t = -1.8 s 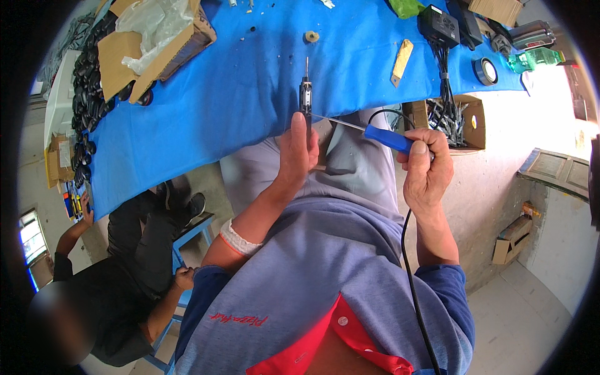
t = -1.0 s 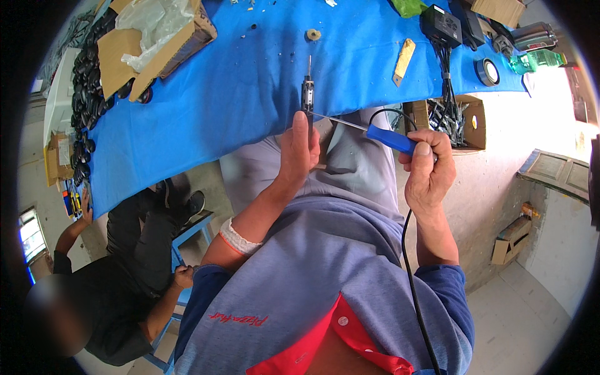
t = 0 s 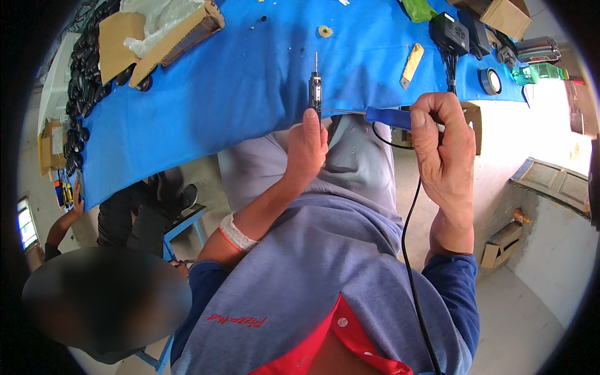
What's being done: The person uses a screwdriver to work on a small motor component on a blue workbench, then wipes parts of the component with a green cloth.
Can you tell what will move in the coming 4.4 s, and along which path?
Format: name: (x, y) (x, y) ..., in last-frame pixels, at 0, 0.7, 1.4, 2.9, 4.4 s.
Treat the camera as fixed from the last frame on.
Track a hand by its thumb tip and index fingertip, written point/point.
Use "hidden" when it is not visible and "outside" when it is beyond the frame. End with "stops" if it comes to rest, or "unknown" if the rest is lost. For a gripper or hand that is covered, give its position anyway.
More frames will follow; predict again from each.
blue-handled screwdriver: (382, 115) (376, 109) (374, 109) (379, 103) (375, 109)
right hand: (414, 113)/(422, 111) (407, 102)/(416, 104) (407, 97)/(415, 100) (409, 90)/(418, 98) (413, 89)/(418, 106)

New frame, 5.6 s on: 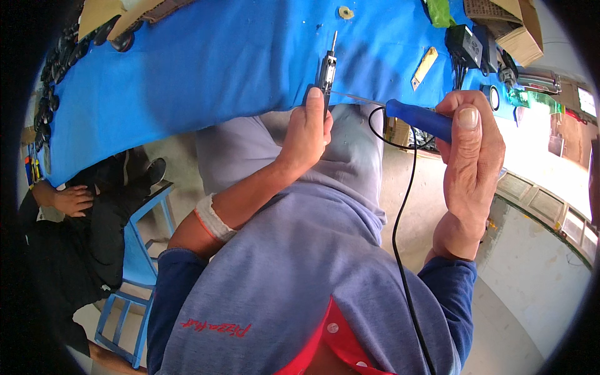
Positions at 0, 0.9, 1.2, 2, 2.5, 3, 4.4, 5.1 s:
blue-handled screwdriver: (402, 112) (401, 106) (403, 105) (404, 98) (406, 99) (407, 103) stops
right hand: (463, 103)/(445, 115) (453, 105)/(441, 108) (458, 100)/(446, 105) (450, 93)/(448, 98) (469, 93)/(448, 100) (463, 99)/(449, 102) (454, 106)/(447, 109) (471, 103)/(446, 104)

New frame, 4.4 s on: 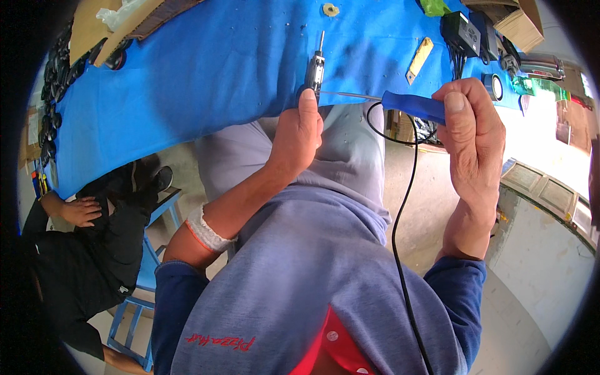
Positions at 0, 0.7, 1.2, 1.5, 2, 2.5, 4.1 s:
right hand: (447, 99)/(442, 103) (465, 95)/(440, 97) (461, 116)/(437, 110) (453, 101)/(443, 104) (459, 115)/(441, 103) (440, 114)/(438, 112) (457, 102)/(437, 114)

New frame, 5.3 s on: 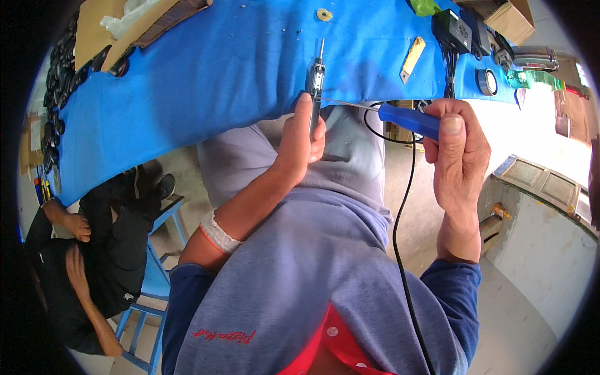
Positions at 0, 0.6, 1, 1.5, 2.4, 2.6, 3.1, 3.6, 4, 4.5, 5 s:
blue-handled screwdriver: (394, 114) (422, 118) (412, 108) (411, 108) (394, 102) (396, 102) (394, 105) (398, 102) (399, 105) (396, 108) (402, 104)
small black motor component with metal shaft: (317, 84) (355, 78) (331, 83) (342, 79) (321, 76) stops
left hand: (305, 96)/(314, 134) (334, 92)/(340, 125) (320, 93)/(329, 129) (335, 97)/(335, 129) (315, 94)/(318, 130) stops
right hand: (441, 113)/(429, 118) (462, 121)/(452, 111) (456, 105)/(441, 102) (460, 105)/(444, 101) (447, 93)/(432, 91) (444, 100)/(434, 92) (434, 101)/(426, 101) (447, 97)/(432, 90) (443, 101)/(430, 98) (437, 108)/(426, 102) (438, 105)/(431, 98)

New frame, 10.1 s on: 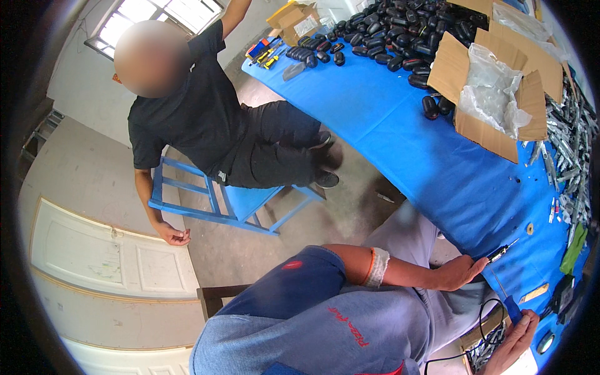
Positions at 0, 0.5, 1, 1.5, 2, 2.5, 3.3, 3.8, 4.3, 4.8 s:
left hand: (486, 260)/(462, 281) (486, 260)/(461, 281) (485, 261)/(462, 281) (485, 261)/(463, 280) (484, 262)/(464, 280) (485, 262)/(463, 281) (483, 262)/(464, 279) (475, 277)/(471, 272) (480, 252)/(459, 275) (482, 252)/(461, 276)
right hand: (527, 315)/(524, 314) (529, 316)/(524, 316) (529, 318)/(521, 320) (529, 316)/(522, 319) (527, 318)/(523, 318) (524, 319)/(520, 315) (525, 320)/(523, 313) (514, 323)/(516, 321) (514, 319)/(515, 313) (513, 317)/(515, 317)

